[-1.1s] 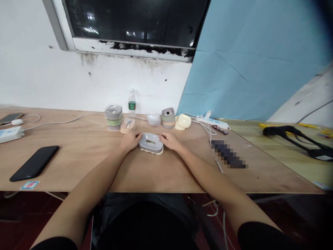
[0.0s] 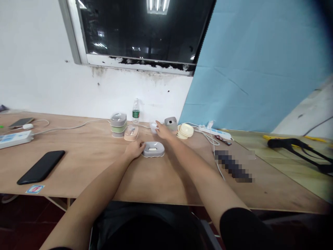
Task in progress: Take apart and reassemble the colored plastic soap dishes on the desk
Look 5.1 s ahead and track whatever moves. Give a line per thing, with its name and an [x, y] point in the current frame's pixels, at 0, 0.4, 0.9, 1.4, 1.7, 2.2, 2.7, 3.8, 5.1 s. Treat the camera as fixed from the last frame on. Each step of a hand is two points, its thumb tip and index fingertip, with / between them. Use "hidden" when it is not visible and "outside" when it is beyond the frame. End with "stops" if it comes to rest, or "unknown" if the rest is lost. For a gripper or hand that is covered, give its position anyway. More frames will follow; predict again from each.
gray slotted soap dish body: [153, 149] [153, 149] [153, 149] [153, 151] [154, 149] [151, 143] [131, 129] stops
clear soap dish lid: [156, 126] [154, 123] [154, 135] [153, 147] [154, 145] [151, 139] [131, 127] stops
cream soap dish base: [186, 129] [186, 129] [186, 129] [186, 129] [186, 129] [186, 129] [186, 129] [187, 128] [155, 147]
left hand: [145, 144]/[145, 143] [145, 143]/[143, 141] [146, 139]/[142, 130] [146, 141]/[143, 143] [149, 149]/[147, 139] [147, 149]/[144, 134] [133, 134]/[125, 128] [148, 148]/[148, 149] [149, 149]/[146, 149]
right hand: [156, 129]/[155, 122] [160, 130]/[160, 126] [163, 138]/[164, 131] [159, 141]/[158, 145] [160, 140]/[160, 144] [162, 138]/[161, 143] [160, 141]/[159, 143] [184, 136]/[185, 132] [160, 145]/[158, 141]

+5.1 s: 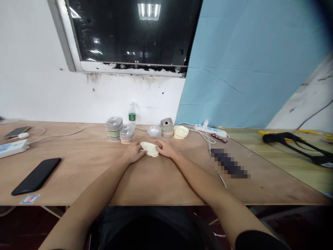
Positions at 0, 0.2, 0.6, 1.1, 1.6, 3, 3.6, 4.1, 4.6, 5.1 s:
cream soap dish base: [150, 149] [148, 153] [149, 155] [146, 158] [146, 158] [146, 158] [146, 158] hidden hidden hidden
gray slotted soap dish body: [166, 123] [166, 123] [166, 122] [155, 130] [147, 142] [149, 154] stops
clear soap dish lid: [154, 130] [154, 130] [154, 130] [154, 130] [154, 130] [153, 130] [148, 139] [149, 149] stops
left hand: [146, 151]/[143, 151] [146, 152]/[141, 155] [149, 154]/[144, 156] [146, 146]/[141, 135] [140, 140]/[138, 133] [144, 147]/[143, 147] [140, 139]/[138, 132] [144, 145]/[140, 144] [143, 146]/[143, 148] [144, 147]/[142, 147]
right hand: [157, 146]/[155, 142] [164, 134]/[165, 128] [167, 128]/[167, 126] [158, 142]/[163, 138] [157, 143]/[158, 143] [156, 133]/[155, 131] [159, 139]/[160, 141] [157, 142]/[161, 151] [156, 145]/[159, 152] [156, 145]/[160, 150]

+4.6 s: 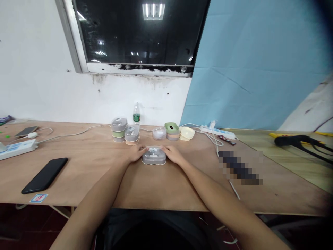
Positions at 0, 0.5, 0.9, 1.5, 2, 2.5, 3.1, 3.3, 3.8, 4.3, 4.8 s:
gray slotted soap dish body: [154, 158] [154, 157] [154, 157] [155, 157] [155, 157] [157, 152] [131, 131] stops
clear soap dish lid: [154, 152] [154, 152] [154, 152] [154, 151] [155, 152] [157, 148] [131, 127] stops
left hand: [148, 147]/[148, 150] [149, 149]/[147, 148] [149, 148]/[148, 147] [150, 149]/[149, 146] [150, 150]/[149, 146] [152, 160]/[153, 142] [134, 136]/[124, 126] [134, 136]/[124, 126] [133, 135]/[127, 125] [147, 145]/[147, 142] [152, 154]/[152, 151]
right hand: [161, 147]/[164, 154] [161, 147]/[166, 152] [161, 147]/[164, 151] [160, 150]/[159, 144] [160, 151]/[161, 148] [164, 146]/[163, 143] [162, 148]/[162, 146] [162, 148]/[162, 147] [162, 149]/[162, 147] [183, 138]/[186, 134] [189, 135]/[190, 135]

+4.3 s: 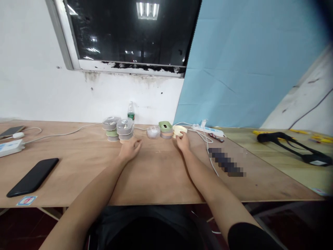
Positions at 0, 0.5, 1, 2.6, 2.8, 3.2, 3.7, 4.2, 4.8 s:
cream soap dish base: [180, 130] [181, 128] [154, 138] [149, 159] stops
green slotted soap dish body: [165, 126] [165, 126] [165, 126] [154, 130] [147, 139] [151, 148] [150, 150] [148, 151] [149, 154]
left hand: [141, 143]/[141, 140] [146, 152]/[146, 149] [144, 145]/[143, 138] [143, 146]/[136, 133] [143, 143]/[135, 129] [144, 145]/[141, 145] [142, 144]/[139, 151] [140, 146]/[140, 149] [141, 147]/[141, 147]
right hand: [176, 136]/[179, 132] [182, 133]/[183, 134] [163, 143]/[163, 143] [158, 143]/[160, 138] [157, 144]/[158, 143] [159, 143]/[165, 149] [156, 145]/[162, 149] [156, 138]/[157, 132] [159, 137]/[161, 135]

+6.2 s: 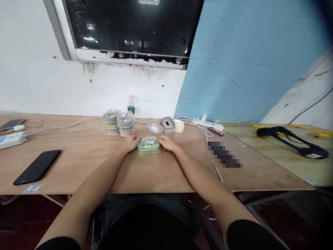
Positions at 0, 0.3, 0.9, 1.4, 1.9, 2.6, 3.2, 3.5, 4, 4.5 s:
green slotted soap dish body: [148, 147] [149, 146] [144, 136] [141, 133] stops
clear soap dish lid: [149, 142] [149, 141] [144, 133] [141, 129] stops
cream soap dish base: [178, 125] [178, 125] [178, 125] [178, 125] [180, 124] [150, 132] [150, 153] stops
gray slotted soap dish body: [167, 123] [167, 123] [167, 123] [168, 123] [167, 123] [167, 123] [167, 123] [168, 124] [170, 117] [150, 132]
left hand: [141, 137]/[139, 143] [145, 138]/[144, 137] [145, 141]/[143, 134] [141, 138]/[143, 131] [144, 141]/[143, 130] [133, 126]/[137, 127] [145, 147]/[144, 148] [145, 146]/[145, 148] [146, 140]/[144, 132] unknown
right hand: [155, 138]/[158, 144] [156, 135]/[159, 142] [159, 135]/[159, 129] [169, 130]/[171, 125] [178, 132]/[178, 129] [158, 146]/[155, 145] [168, 132]/[169, 125] [169, 132]/[169, 129] [168, 130]/[173, 128] [162, 132]/[161, 139]

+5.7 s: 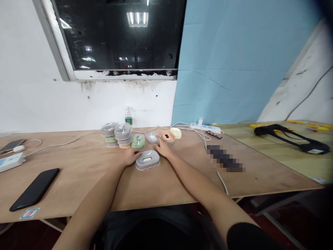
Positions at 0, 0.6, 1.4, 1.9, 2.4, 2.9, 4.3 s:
gray slotted soap dish body: [148, 160] [146, 158] [147, 159] [150, 158] [153, 155] [139, 140] [140, 137]
clear soap dish lid: [152, 138] [153, 137] [147, 153] [150, 153] [154, 150] [139, 135] [139, 133]
left hand: [143, 152]/[142, 155] [140, 145]/[136, 136] [140, 149]/[138, 155] [144, 153]/[143, 147] [150, 164]/[151, 147] [141, 147]/[133, 136] [139, 144]/[135, 135]
right hand: [156, 145]/[155, 139] [160, 140]/[161, 136] [151, 150]/[150, 147] [153, 147]/[153, 147] [160, 139]/[159, 146] [159, 141]/[159, 146] [146, 140]/[145, 136]

